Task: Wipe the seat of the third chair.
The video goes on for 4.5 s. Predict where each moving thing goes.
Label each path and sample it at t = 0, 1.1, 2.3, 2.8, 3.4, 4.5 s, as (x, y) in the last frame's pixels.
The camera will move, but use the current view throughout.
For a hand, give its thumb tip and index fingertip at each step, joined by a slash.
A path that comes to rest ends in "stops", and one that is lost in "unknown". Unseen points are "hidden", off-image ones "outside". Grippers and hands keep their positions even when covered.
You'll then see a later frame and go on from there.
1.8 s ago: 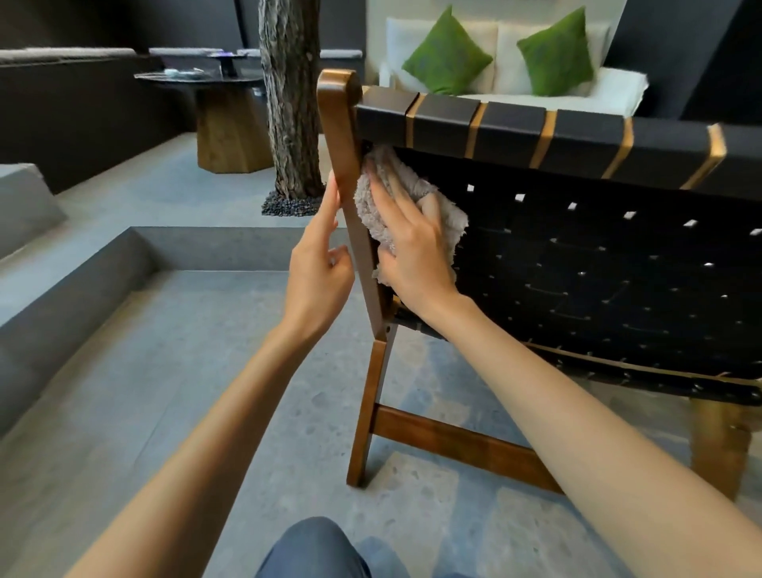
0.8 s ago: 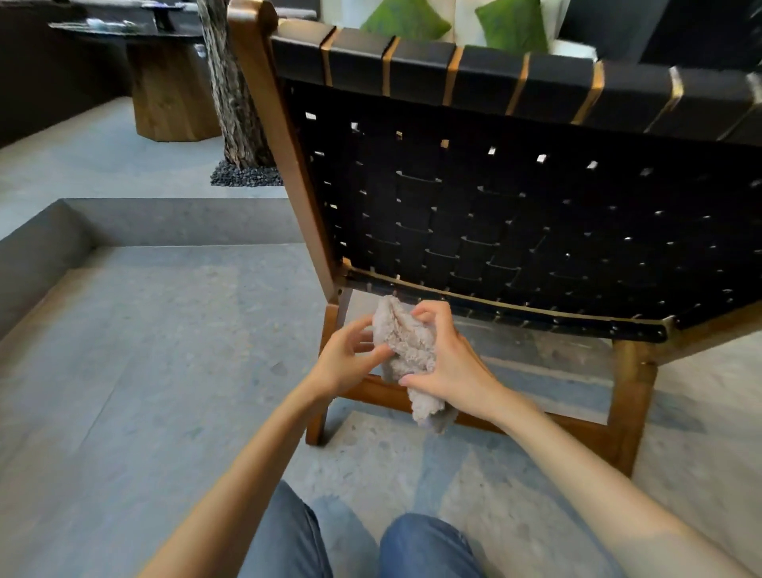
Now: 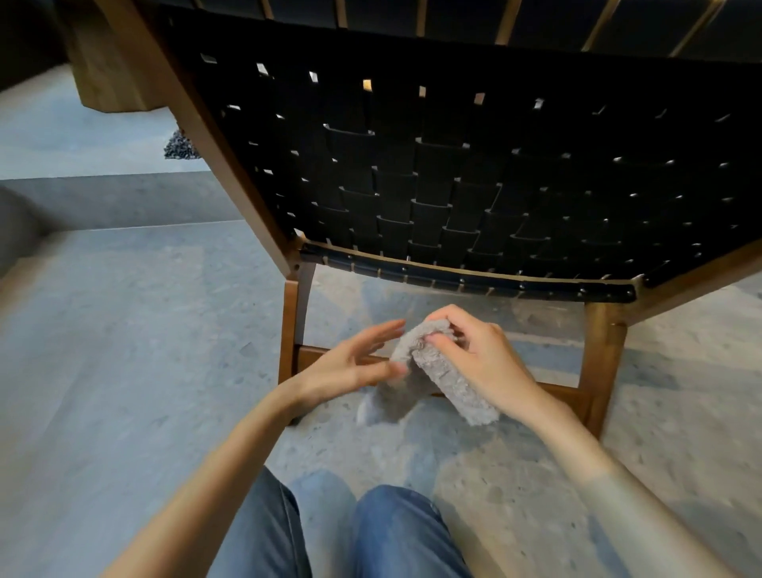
grey cleaning rag: (426, 369) (284, 324) (130, 98) (172, 81) (246, 217) (271, 326)
left hand: (408, 361)/(410, 321) (243, 288)/(262, 289) (73, 117)/(38, 90) (144, 91)/(113, 42) (240, 212)/(227, 200) (259, 311)/(260, 304)
right hand: (425, 334)/(420, 331) (274, 317)/(281, 288) (165, 86)/(196, 49) (198, 86)/(204, 38) (254, 215)/(258, 193) (289, 303)/(288, 298)

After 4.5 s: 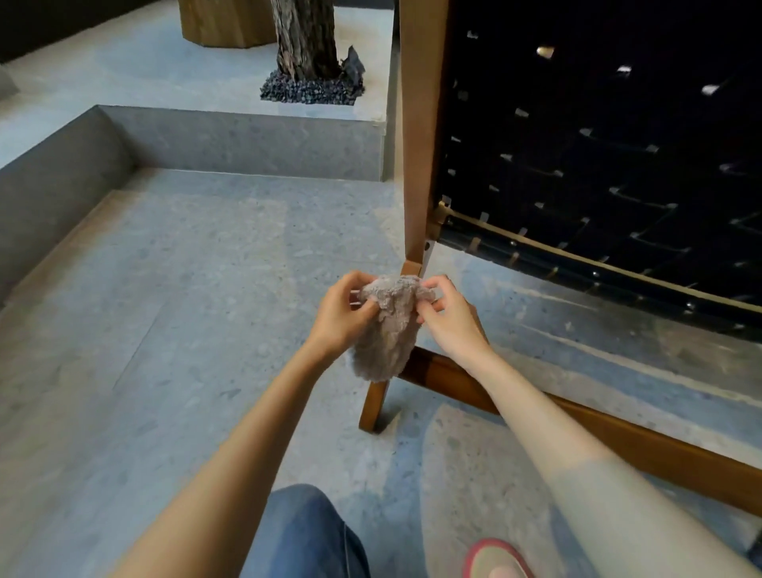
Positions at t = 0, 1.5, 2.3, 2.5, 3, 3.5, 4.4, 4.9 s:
grey cleaning rag: (389, 319) (377, 419) (400, 351) (404, 345) (413, 337) (409, 334) (411, 300) (405, 334)
left hand: (377, 297)/(380, 288) (367, 409)/(363, 415) (372, 314)/(371, 292) (372, 295)/(374, 275) (386, 273)/(391, 259) (376, 270)/(381, 256) (392, 267)/(396, 250) (394, 285)/(404, 241)
right hand: (416, 293)/(414, 286) (379, 431)/(388, 403) (406, 324)/(422, 305) (402, 314)/(425, 298) (384, 307)/(434, 300) (398, 305)/(426, 294) (387, 283)/(430, 265) (397, 330)/(425, 292)

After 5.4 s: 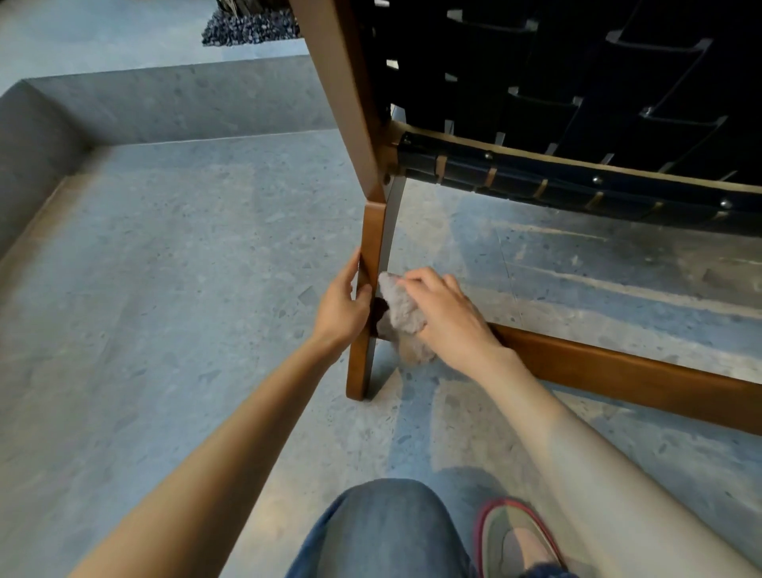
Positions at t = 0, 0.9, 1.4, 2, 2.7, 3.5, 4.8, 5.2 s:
grey cleaning rag: (405, 312) (396, 325) (404, 330) (496, 347) (649, 380) outside outside outside
left hand: (366, 284)/(360, 244) (363, 321)/(361, 325) (353, 338)/(364, 284) (392, 348)/(410, 293) (561, 357)/(569, 296) (655, 404)/(685, 349) outside outside
right hand: (409, 322)/(396, 264) (377, 323)/(389, 270) (384, 337)/(405, 299) (466, 370)/(482, 306) (627, 402)/(633, 349) outside outside outside

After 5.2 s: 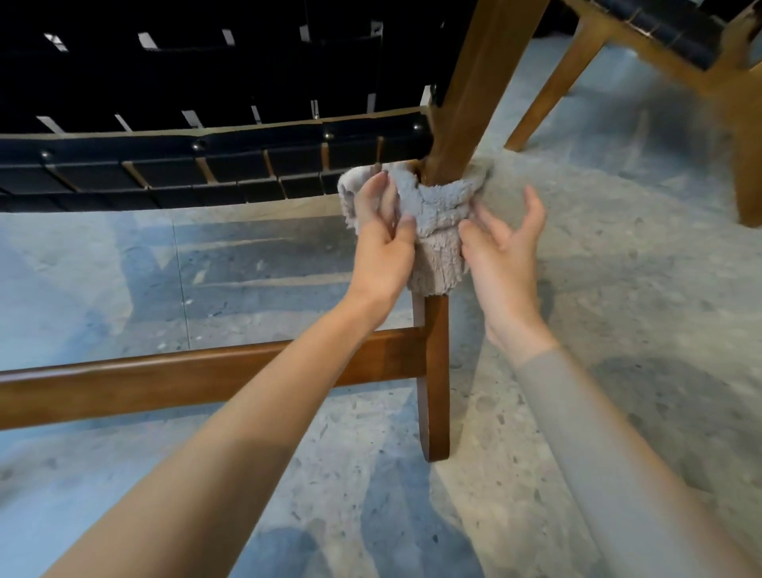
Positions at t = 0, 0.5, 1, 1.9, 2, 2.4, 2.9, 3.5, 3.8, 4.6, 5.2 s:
grey cleaning rag: (426, 220) (416, 219) (424, 240) (421, 314) (421, 322) (415, 365) (421, 423) (421, 412) (415, 421) (415, 276) (425, 291)
left hand: (403, 220)/(384, 178) (417, 215)/(416, 185) (427, 234)/(416, 207) (428, 332)/(409, 290) (429, 345)/(410, 299) (451, 428)/(426, 371) (434, 437)/(423, 427) (437, 403)/(443, 408) (438, 427)/(419, 395) (440, 269)/(414, 237) (441, 302)/(413, 261)
right hand: (465, 225)/(515, 183) (442, 226)/(447, 189) (443, 244)/(434, 212) (447, 322)/(428, 311) (446, 335)/(430, 322) (454, 401)/(451, 425) (446, 423)/(433, 427) (452, 390)/(439, 410) (454, 421)/(447, 437) (458, 255)/(437, 245) (449, 301)/(432, 310)

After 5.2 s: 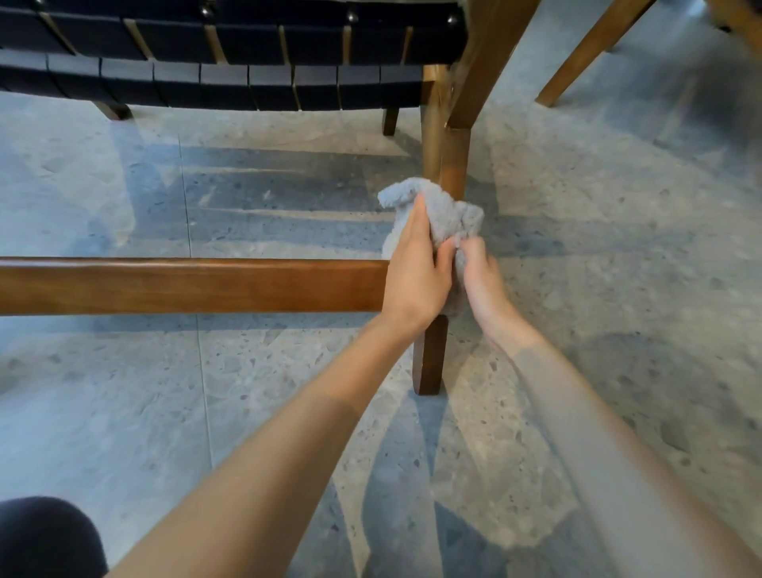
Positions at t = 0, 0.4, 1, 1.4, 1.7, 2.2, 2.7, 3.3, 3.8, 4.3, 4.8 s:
grey cleaning rag: (436, 224) (441, 156) (405, 223) (295, 217) (331, 192) (362, 126) (377, 132) (326, 130) (81, 106) outside outside
left hand: (451, 236)/(427, 192) (456, 160)/(432, 109) (385, 217)/(390, 179) (262, 178)/(275, 184) (256, 184)/(263, 147) (191, 235)/(209, 249) (196, 237)/(212, 252) (137, 235)/(165, 249) (33, 227)/(54, 232) outside outside/(4, 238)
right hand: (460, 236)/(441, 244) (466, 158)/(453, 155) (405, 222)/(419, 172) (280, 202)/(290, 141) (359, 176)/(351, 193) (370, 92)/(417, 82) (358, 119)/(399, 85) (292, 115)/(311, 80) (39, 126)/(1, 53) outside outside

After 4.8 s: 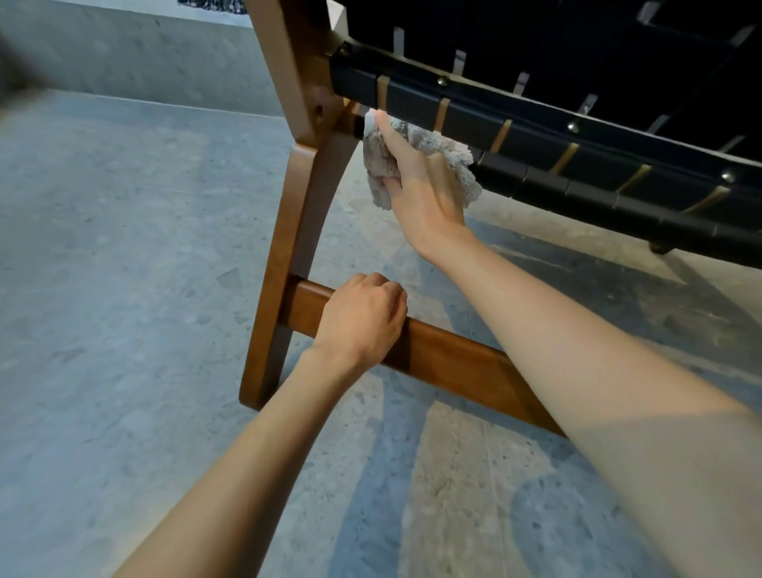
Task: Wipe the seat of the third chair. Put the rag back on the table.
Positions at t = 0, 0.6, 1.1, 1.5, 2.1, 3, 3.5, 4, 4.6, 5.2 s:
grey cleaning rag: (419, 162) (498, 241) (547, 286) (580, 223) (404, 180) (586, 321) (667, 272) hidden hidden hidden
left hand: (401, 284)/(398, 294) (464, 309)/(465, 303) (521, 254)/(512, 235) (557, 211)/(554, 185) (367, 153)/(360, 130) (556, 283)/(555, 268) (627, 209)/(614, 192) unknown
right hand: (406, 175)/(386, 109) (532, 251)/(521, 214) (581, 263)/(583, 250) (622, 233)/(625, 210) (444, 199)/(421, 143) (619, 313)/(618, 305) (726, 251)/(719, 245) unknown

